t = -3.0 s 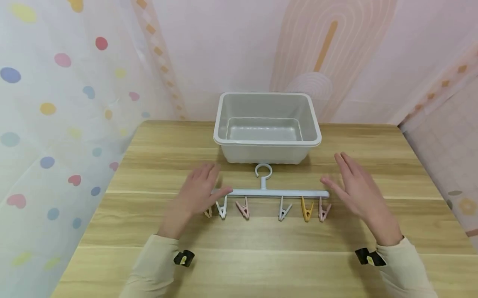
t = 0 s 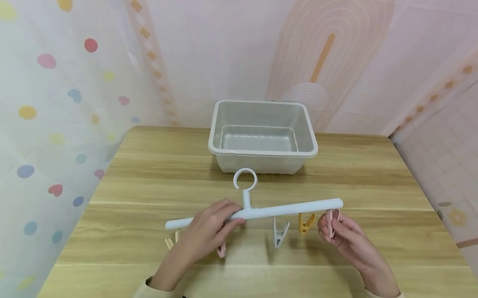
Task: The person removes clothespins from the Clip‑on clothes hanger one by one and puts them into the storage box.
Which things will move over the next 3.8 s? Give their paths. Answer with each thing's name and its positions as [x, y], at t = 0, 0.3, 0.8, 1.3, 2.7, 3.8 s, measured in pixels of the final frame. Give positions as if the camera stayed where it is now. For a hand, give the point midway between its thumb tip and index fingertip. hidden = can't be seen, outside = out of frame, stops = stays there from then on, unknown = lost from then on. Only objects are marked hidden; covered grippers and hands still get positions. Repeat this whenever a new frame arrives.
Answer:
pink clothespin: [331, 223] [326, 217] [331, 207] [334, 204] [336, 217] hidden
orange clothespin: [305, 223] [303, 216] [298, 212] [297, 210] [304, 221] hidden
gray-blue clothespin: [279, 234] [278, 229] [276, 225] [276, 218] [275, 226] hidden
right hand: [317, 223] [313, 218] [312, 207] [317, 200] [322, 215] unknown

